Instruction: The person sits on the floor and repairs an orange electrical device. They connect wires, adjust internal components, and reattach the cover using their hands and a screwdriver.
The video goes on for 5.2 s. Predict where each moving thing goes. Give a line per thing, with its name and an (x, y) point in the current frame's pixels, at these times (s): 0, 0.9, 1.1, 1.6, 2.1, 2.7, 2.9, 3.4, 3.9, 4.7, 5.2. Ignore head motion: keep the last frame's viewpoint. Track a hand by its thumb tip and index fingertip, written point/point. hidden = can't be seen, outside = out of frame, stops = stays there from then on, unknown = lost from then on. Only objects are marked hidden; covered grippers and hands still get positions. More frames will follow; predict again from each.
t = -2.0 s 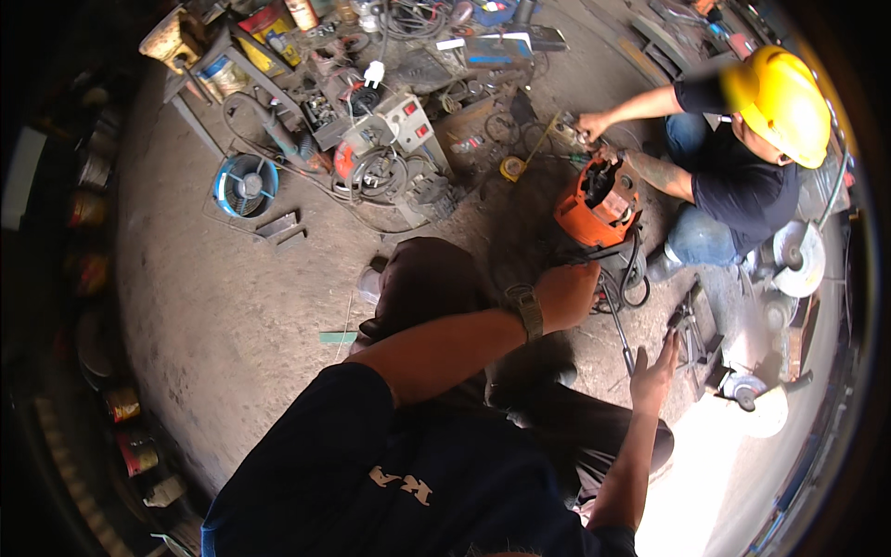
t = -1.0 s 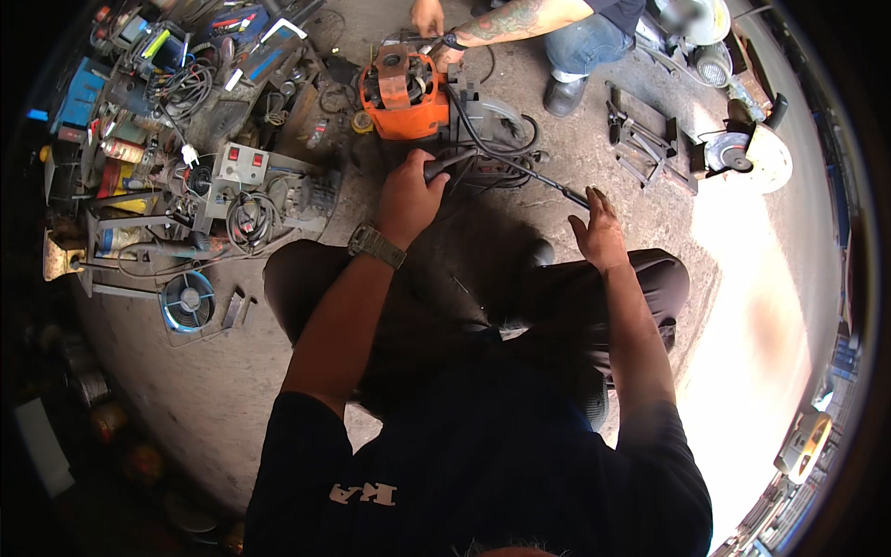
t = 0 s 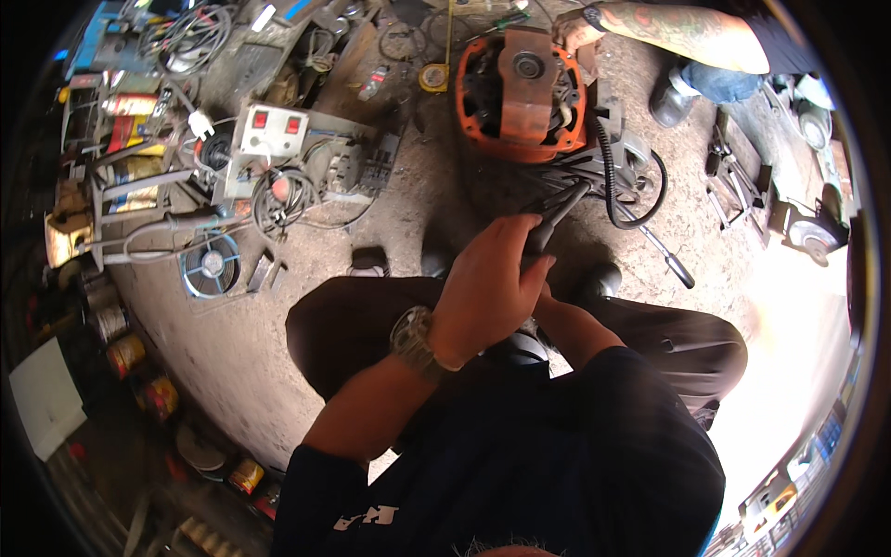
left hand: (544, 261)/(535, 218) (550, 234)/(534, 207) (553, 222)/(536, 199) (557, 216)/(544, 195) (550, 215)/(539, 193) (549, 232)/(532, 203) (534, 242)/(511, 217) (263, 94)/(260, 94) (244, 81)/(243, 78) (245, 75)/(241, 73) (602, 359)/(609, 342)
right hand: (516, 288)/(515, 292) (604, 269)/(609, 266) (716, 252)/(716, 234) (715, 232)/(714, 227) (710, 227)/(704, 202) (650, 221)/(650, 215) (641, 229)/(647, 229) (650, 240)/(651, 237) (648, 246)/(650, 243) (658, 239)/(656, 231) (741, 211)/(729, 192)

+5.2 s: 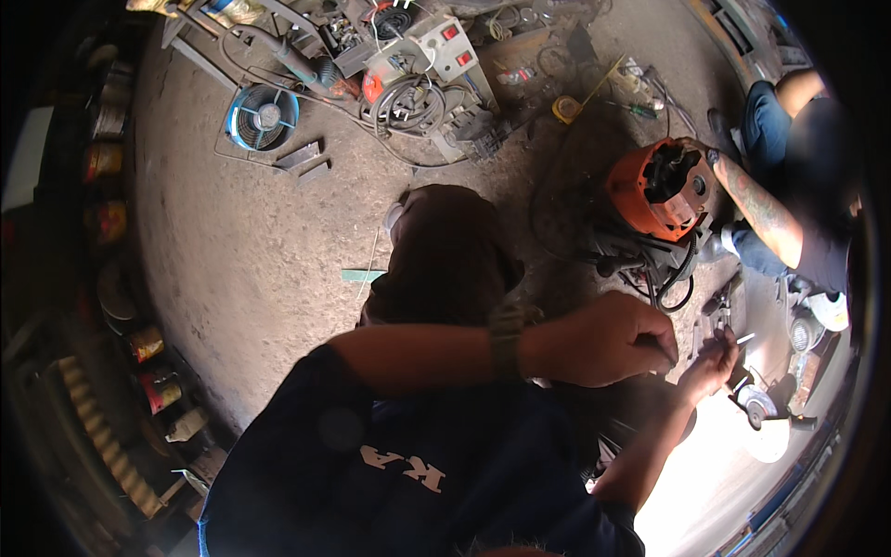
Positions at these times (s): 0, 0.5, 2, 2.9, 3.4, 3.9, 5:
dark grey vented motor cover: (395, 216) (395, 216) (416, 211) (302, 188) (312, 144) (539, 99) (755, 202)
left hand: (660, 363)/(665, 355) (674, 332)/(677, 334) (427, 238)/(394, 198) (257, 191)/(310, 142) (262, 120)/(331, 74) (478, 86)/(505, 22) (688, 174)/(740, 117)
right hand: (728, 344)/(726, 328) (677, 341)/(682, 322) (662, 351)/(660, 350) (665, 334)/(664, 336) (658, 320)/(660, 319) (652, 322)/(652, 323) (645, 323)/(647, 323)

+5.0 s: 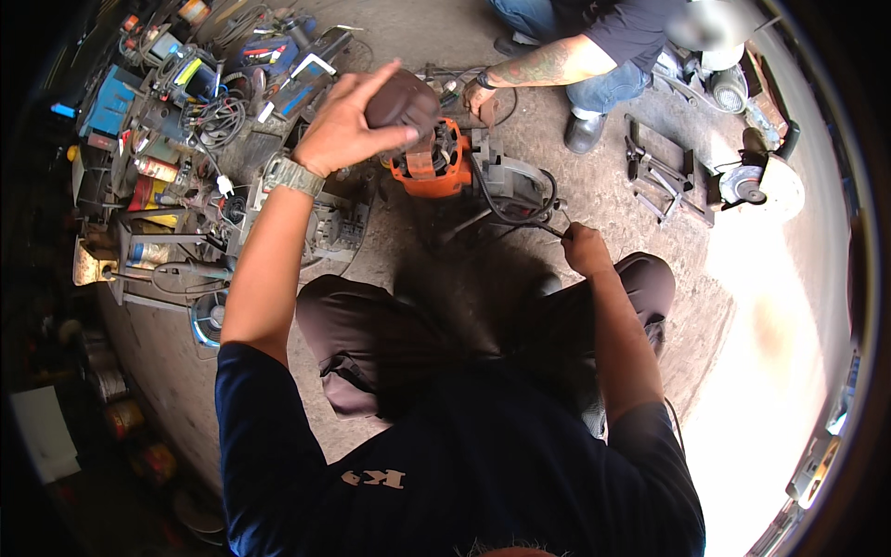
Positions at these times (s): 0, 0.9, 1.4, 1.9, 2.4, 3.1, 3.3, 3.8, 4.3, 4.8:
dark grey vented motor cover: (404, 109) (445, 147) (432, 147) (425, 145) (414, 147) (391, 166) (391, 166) (391, 166) (378, 140) (449, 224)
thin pale pin: hidden hidden hidden hidden (530, 115) (410, 119) (408, 122) (498, 117) hidden hidden
left hand: (403, 138)/(396, 64) (453, 113)/(390, 100) (430, 121)/(412, 109) (433, 120)/(416, 110) (388, 122)/(387, 109) (405, 129)/(406, 118) (402, 130)/(400, 124) (357, 158)/(370, 155) (420, 162)/(392, 129) (471, 279)/(442, 233)
right hand: (563, 241)/(568, 238) (554, 242)/(558, 238) (556, 242)/(561, 239) (560, 241)/(565, 238) (522, 149)/(526, 148) (412, 113)/(415, 121) (411, 117)/(413, 121) (496, 131)/(483, 126) (492, 124)/(478, 113) (548, 222)/(537, 200)

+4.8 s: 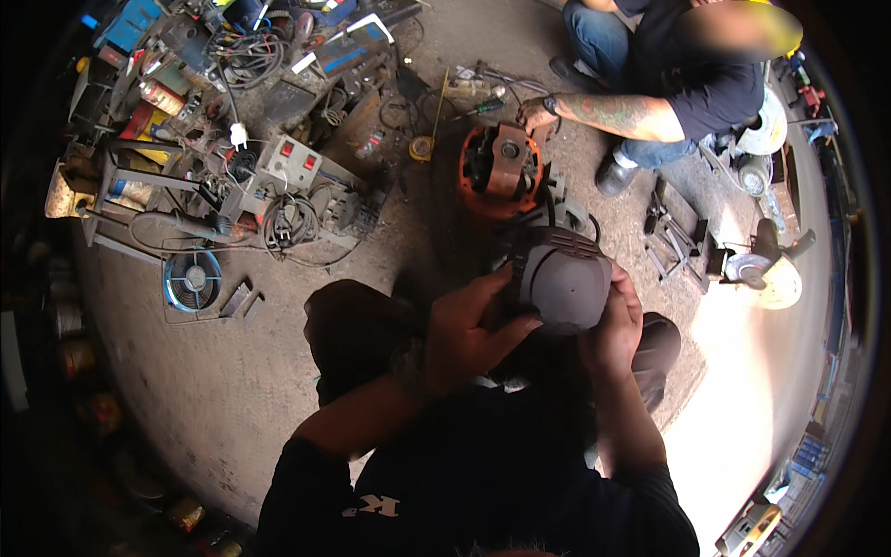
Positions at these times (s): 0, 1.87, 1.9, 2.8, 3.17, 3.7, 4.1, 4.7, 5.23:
dark grey vented motor cover: (562, 281) (584, 300) (585, 299) (581, 298) stops
left hand: (529, 323)/(511, 267) (500, 130)/(494, 138) (500, 130)/(494, 138) (484, 144)/(486, 141) (479, 144)/(483, 138) (473, 147)/(477, 141) (471, 147)/(475, 143) (472, 141)/(466, 145) (470, 147)/(465, 150)
right hand: (603, 276)/(597, 250) (618, 315)/(611, 308) (617, 316)/(611, 309) (615, 313)/(607, 305) (609, 314)/(601, 302) stops

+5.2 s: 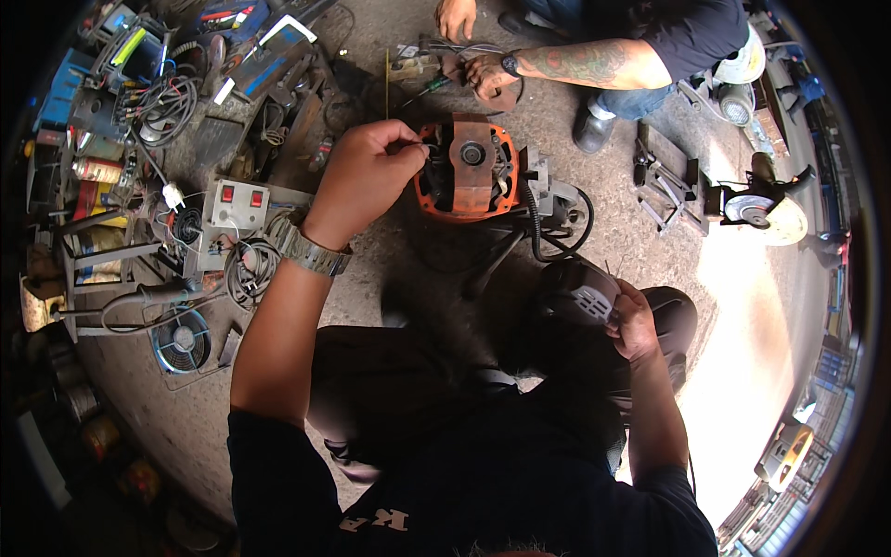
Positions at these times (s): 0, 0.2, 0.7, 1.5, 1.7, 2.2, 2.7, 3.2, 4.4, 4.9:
dark grey vented motor cover: (579, 292) (578, 292) (574, 290) (565, 296) (561, 308) (568, 311) (570, 313) (569, 314) (556, 306) (603, 247)
left hand: (424, 152)/(419, 156) (425, 153)/(421, 156) (474, 127)/(473, 120) (488, 201)/(484, 185) (477, 203)/(479, 191) (474, 192)/(483, 179) (482, 175)/(486, 163) (482, 150)/(464, 146) (424, 225)/(409, 232) (404, 228)/(424, 226)
right hand: (612, 300)/(604, 288) (611, 299)/(610, 291) (608, 299)/(603, 289) (599, 301)/(589, 297) (600, 308)/(589, 303) (609, 312)/(598, 308) (610, 314)/(599, 310) (610, 315)/(599, 311) (584, 301)/(575, 293) (635, 266)/(634, 254)

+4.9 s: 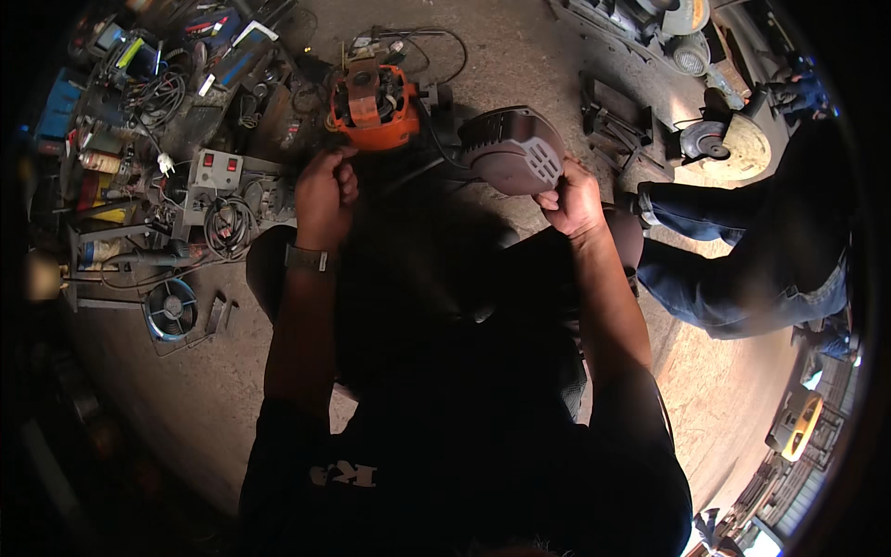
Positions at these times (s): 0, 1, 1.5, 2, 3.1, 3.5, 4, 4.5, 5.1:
dark grey vented motor cover: (512, 150) (457, 193) hidden hidden (236, 88) (232, 90) (232, 91) stops
thin pale pin: hidden hidden hidden (467, 97) (353, 46) hidden hidden hidden hidden
left hand: (334, 153)/(351, 152) (398, 181)/(408, 203) (198, 114)/(233, 105) (189, 126)/(220, 115) (206, 119)/(229, 120) (202, 123)/(225, 118) (188, 129)/(219, 117) (187, 126)/(220, 114) (193, 131)/(214, 123)
right hand: (550, 165)/(544, 153) (504, 169)/(487, 166) (439, 137)/(450, 143) (455, 121)/(464, 137) (348, 56)/(371, 71) (349, 64)/(369, 73) (343, 51)/(364, 55) (351, 78)/(359, 77) (360, 80)/(360, 78)

